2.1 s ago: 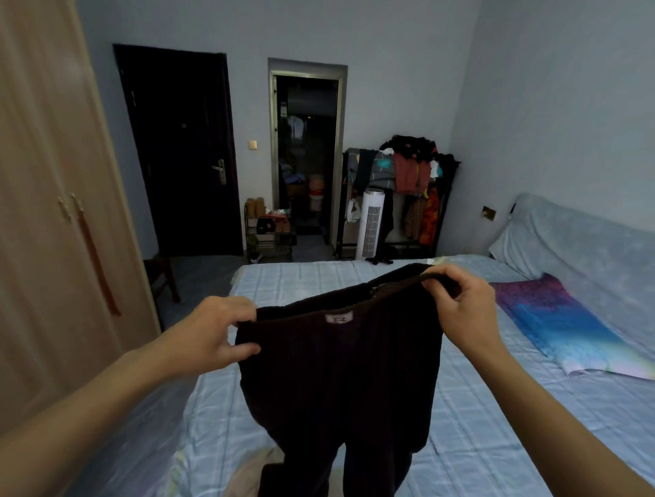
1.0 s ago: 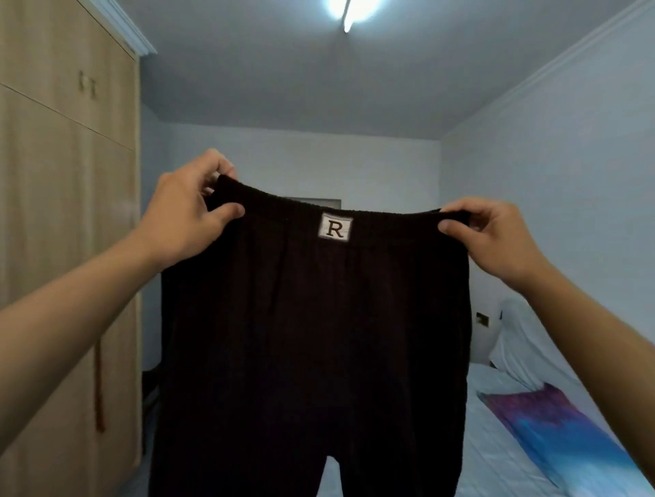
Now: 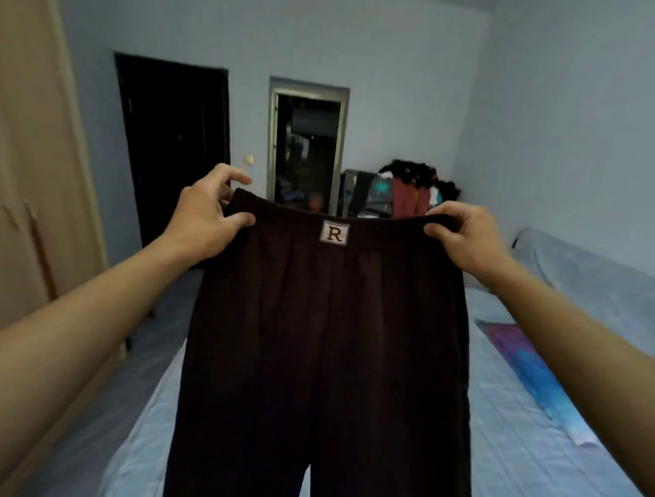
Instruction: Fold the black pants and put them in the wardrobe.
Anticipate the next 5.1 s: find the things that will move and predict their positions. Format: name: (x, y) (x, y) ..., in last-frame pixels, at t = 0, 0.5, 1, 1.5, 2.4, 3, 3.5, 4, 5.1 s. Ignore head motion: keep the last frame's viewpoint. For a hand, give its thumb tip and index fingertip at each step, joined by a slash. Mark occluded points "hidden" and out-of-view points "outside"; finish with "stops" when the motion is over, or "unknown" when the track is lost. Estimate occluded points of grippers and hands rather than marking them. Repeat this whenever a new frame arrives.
black pants: (322, 369) (305, 373) (303, 391) (305, 429) (306, 419) (305, 400) (268, 418) (265, 445) outside
left hand: (256, 219)/(252, 184) (266, 292)/(266, 282) (279, 319)/(279, 314) (295, 386)/(290, 374) (306, 377)/(301, 368) (317, 357)/(315, 359) (258, 386)/(250, 373) (262, 401)/(258, 388) outside
right hand: (426, 228)/(423, 223) (363, 290)/(360, 287) (347, 322)/(344, 321) (320, 393)/(328, 379) (332, 390)/(347, 371) (306, 375)/(305, 363) (266, 399)/(269, 380) (259, 412)/(267, 390) outside

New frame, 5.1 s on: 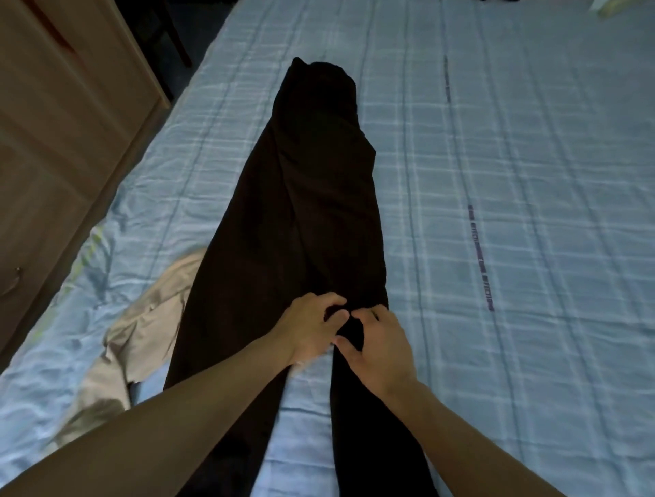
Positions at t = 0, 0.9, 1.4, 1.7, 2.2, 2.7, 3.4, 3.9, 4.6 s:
black pants: (302, 266) (225, 279) (236, 283) (239, 288) (250, 268) (280, 238) (274, 219) (277, 218) (288, 189)
left hand: (346, 309)/(348, 295) (192, 309)/(192, 274) (184, 391)/(199, 366) (190, 422)/(202, 393) (217, 288)/(222, 280) (278, 211)/(272, 209) (245, 194)/(230, 169) (266, 223)/(266, 201) (279, 144)/(271, 146)
right hand: (335, 334)/(349, 315) (135, 365)/(151, 331) (219, 372)/(254, 333) (261, 402)/(256, 363) (267, 317)/(280, 278) (289, 268)/(303, 230) (273, 241)/(290, 221) (260, 245)/(274, 227) (269, 187)/(285, 177)

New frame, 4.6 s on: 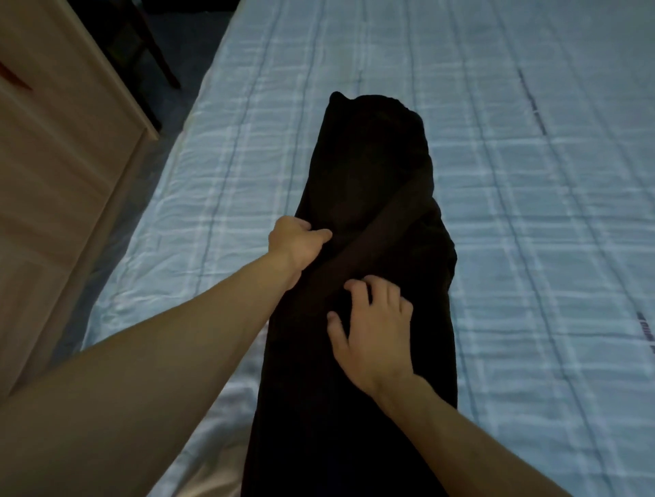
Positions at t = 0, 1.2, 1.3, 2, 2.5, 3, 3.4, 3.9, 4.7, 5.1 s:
black pants: (353, 302) (358, 256) (358, 254) (361, 322) outside outside outside outside outside outside
left hand: (331, 230)/(314, 227) (345, 146)/(325, 149) (341, 153)/(319, 144) (291, 223)/(293, 143) outside unknown
right hand: (330, 313)/(347, 284) (390, 142)/(410, 145) (390, 147)/(403, 144) (411, 246)/(437, 170) outside outside outside outside outside/(396, 426) outside/(379, 403)

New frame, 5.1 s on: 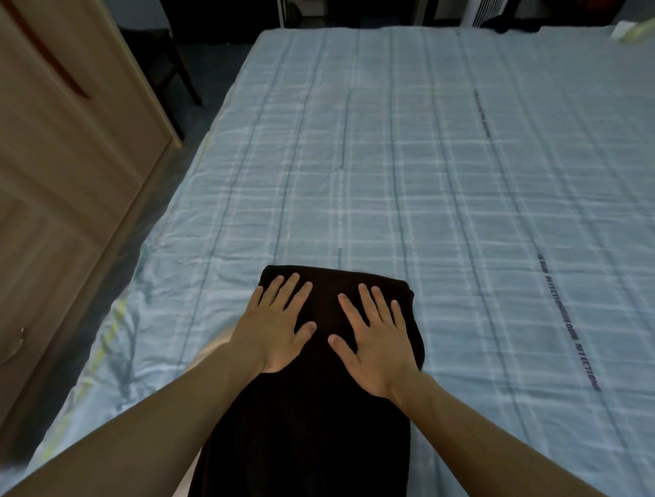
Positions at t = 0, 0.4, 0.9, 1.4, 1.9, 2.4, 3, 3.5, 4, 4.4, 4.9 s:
black pants: (319, 387) (322, 385) (314, 404) outside outside outside outside outside outside outside outside
left hand: (313, 320)/(309, 278) (309, 313)/(301, 257) (310, 309)/(299, 282) (243, 358)/(240, 337) outside outside outside outside outside outside outside
right hand: (335, 332)/(342, 291) (363, 312)/(381, 267) (365, 320)/(387, 296) (372, 382)/(396, 347) outside outside outside outside outside outside outside

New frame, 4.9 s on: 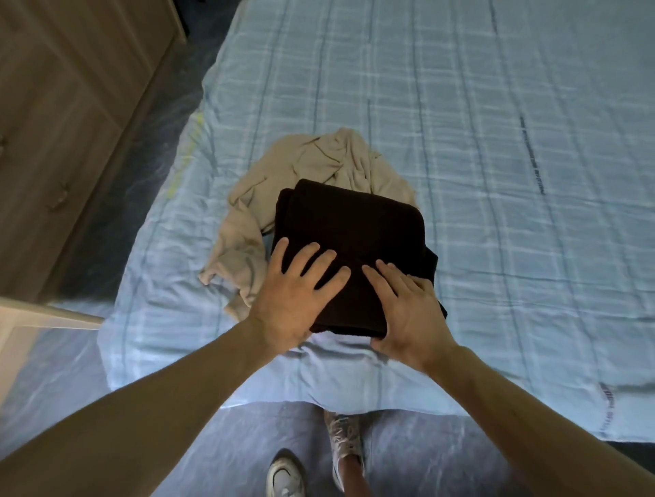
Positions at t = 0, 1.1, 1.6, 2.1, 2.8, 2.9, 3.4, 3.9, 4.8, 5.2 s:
black pants: (353, 256) (357, 250) (358, 246) (369, 230) (390, 189) (379, 163) hidden hidden hidden hidden
left hand: (304, 329)/(342, 263) (293, 311)/(342, 261) (304, 299)/(337, 252) (327, 250)/(366, 220) (328, 233)/(370, 157) (306, 213)/(351, 123) unknown
right hand: (371, 348)/(370, 271) (377, 321)/(379, 264) (361, 315)/(377, 257) (376, 288)/(390, 219) (409, 244)/(421, 165) (403, 225)/(412, 134) unknown

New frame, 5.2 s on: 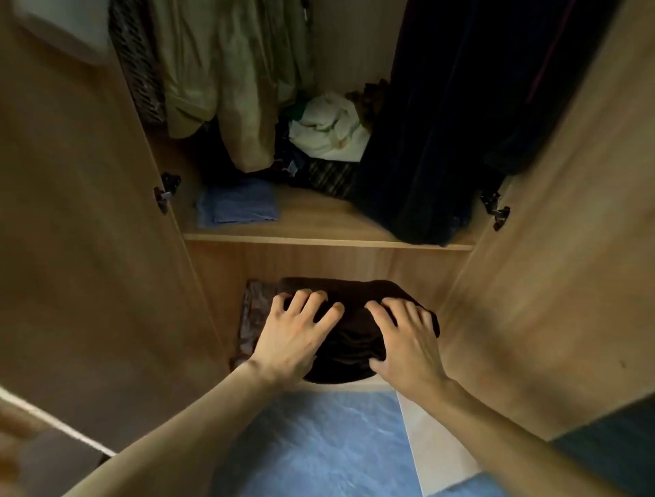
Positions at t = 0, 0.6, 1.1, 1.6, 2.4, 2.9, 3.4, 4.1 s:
left hand: (301, 371)/(328, 313) (315, 330)/(337, 289) (320, 330)/(335, 301) (325, 332)/(335, 315) (332, 353)/(339, 337) (342, 332)/(338, 319) (342, 334)/(339, 321) (344, 321)/(337, 307)
right hand: (372, 372)/(370, 312) (364, 337)/(364, 292) (352, 334)/(353, 303) (351, 337)/(352, 316) (352, 359)/(353, 338) (345, 333)/(349, 321) (346, 335)/(350, 323) (351, 320)/(358, 306)

